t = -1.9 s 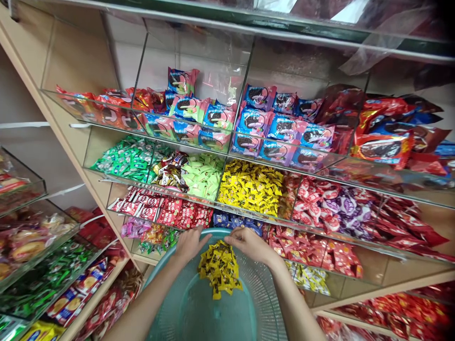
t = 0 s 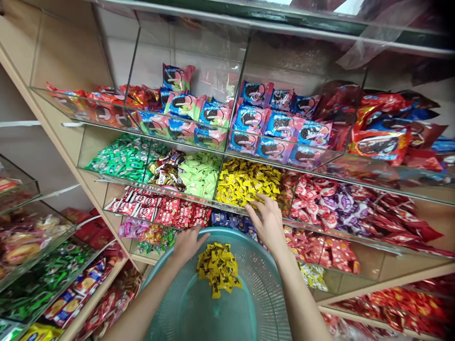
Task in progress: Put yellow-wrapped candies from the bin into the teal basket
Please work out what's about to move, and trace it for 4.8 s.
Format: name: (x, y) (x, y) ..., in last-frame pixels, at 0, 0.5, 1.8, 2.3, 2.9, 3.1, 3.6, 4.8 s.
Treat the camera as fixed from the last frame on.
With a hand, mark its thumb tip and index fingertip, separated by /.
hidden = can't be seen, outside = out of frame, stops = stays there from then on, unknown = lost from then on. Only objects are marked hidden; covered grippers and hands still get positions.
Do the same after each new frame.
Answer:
yellow-wrapped candy: hidden hidden hidden (250, 202) (252, 201) (228, 209) (220, 240) hidden
right hand: (248, 208)/(248, 204) (243, 207)/(246, 202) (245, 203)/(249, 196) (245, 205)/(247, 202) (252, 204)/(250, 196) (240, 216)/(233, 212) (219, 240)/(224, 248) (235, 214)/(229, 213)

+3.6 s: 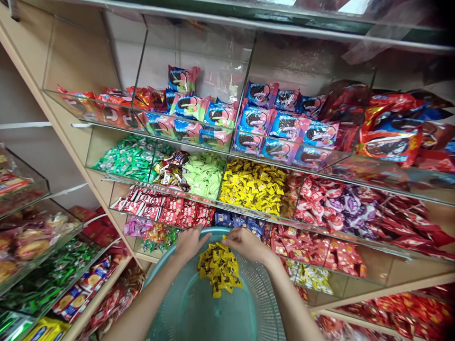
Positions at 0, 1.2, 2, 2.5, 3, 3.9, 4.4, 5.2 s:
yellow-wrapped candy: hidden hidden hidden (252, 200) (235, 210) (214, 244) (217, 240) hidden
right hand: (223, 240)/(228, 248) (240, 214)/(233, 213) (249, 205)/(253, 205) (253, 207)/(252, 199) (239, 219)/(234, 211) (216, 239)/(216, 244) (215, 243)/(216, 246) (216, 238)/(214, 245)

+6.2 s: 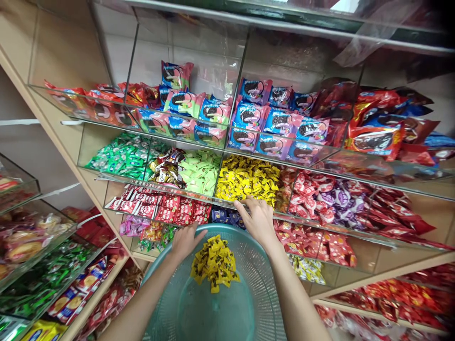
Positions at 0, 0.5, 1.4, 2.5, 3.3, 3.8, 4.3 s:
yellow-wrapped candy: hidden hidden (255, 195) (224, 241) (217, 242) hidden hidden
right hand: (237, 203)/(238, 204) (235, 204)/(238, 200) (254, 197)/(255, 190) (222, 236)/(230, 243) (219, 241)/(225, 249) (240, 207)/(234, 207) (242, 199)/(237, 197)

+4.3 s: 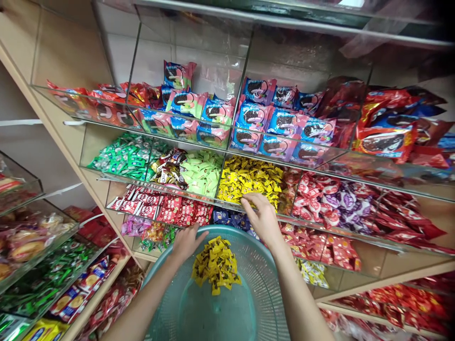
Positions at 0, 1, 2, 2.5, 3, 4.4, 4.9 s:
yellow-wrapped candy: hidden (231, 200) (214, 237) (214, 250) (214, 261) hidden hidden
right hand: (245, 201)/(240, 198) (231, 208)/(231, 195) (219, 232)/(217, 243) unknown

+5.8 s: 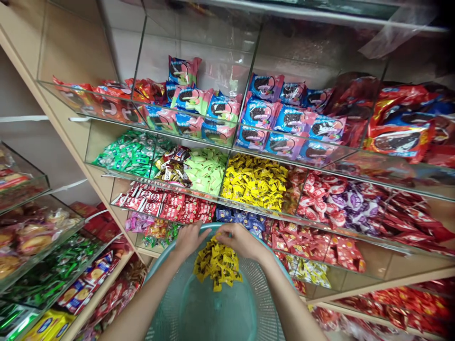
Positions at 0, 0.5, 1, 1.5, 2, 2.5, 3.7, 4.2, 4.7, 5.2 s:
yellow-wrapped candy: (214, 242) (223, 251) (224, 257) hidden hidden hidden hidden hidden hidden hidden
yellow-wrapped candy: hidden hidden hidden hidden hidden hidden (233, 196) (208, 234) (208, 275) (209, 276)
right hand: (217, 236)/(216, 241) (227, 254)/(224, 255) (229, 258)/(225, 259) (225, 251)/(227, 252) (201, 329)/(204, 320) (201, 290)/(203, 292) (230, 206)/(233, 194) (213, 248)/(208, 250) (210, 286)/(213, 284) (212, 284)/(216, 280)

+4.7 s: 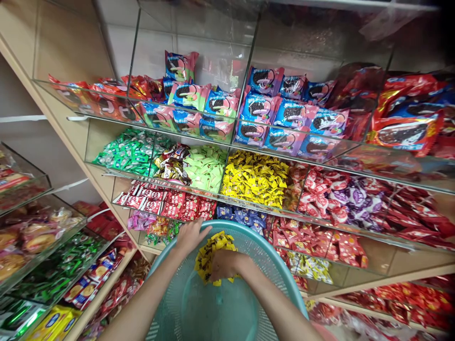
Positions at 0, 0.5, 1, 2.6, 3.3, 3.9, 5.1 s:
yellow-wrapped candy: hidden hidden hidden (242, 195) (222, 242) (210, 274) hidden
right hand: (211, 283)/(214, 280) (213, 280)/(217, 277) (210, 277)/(214, 276) (239, 201)/(241, 189) unknown

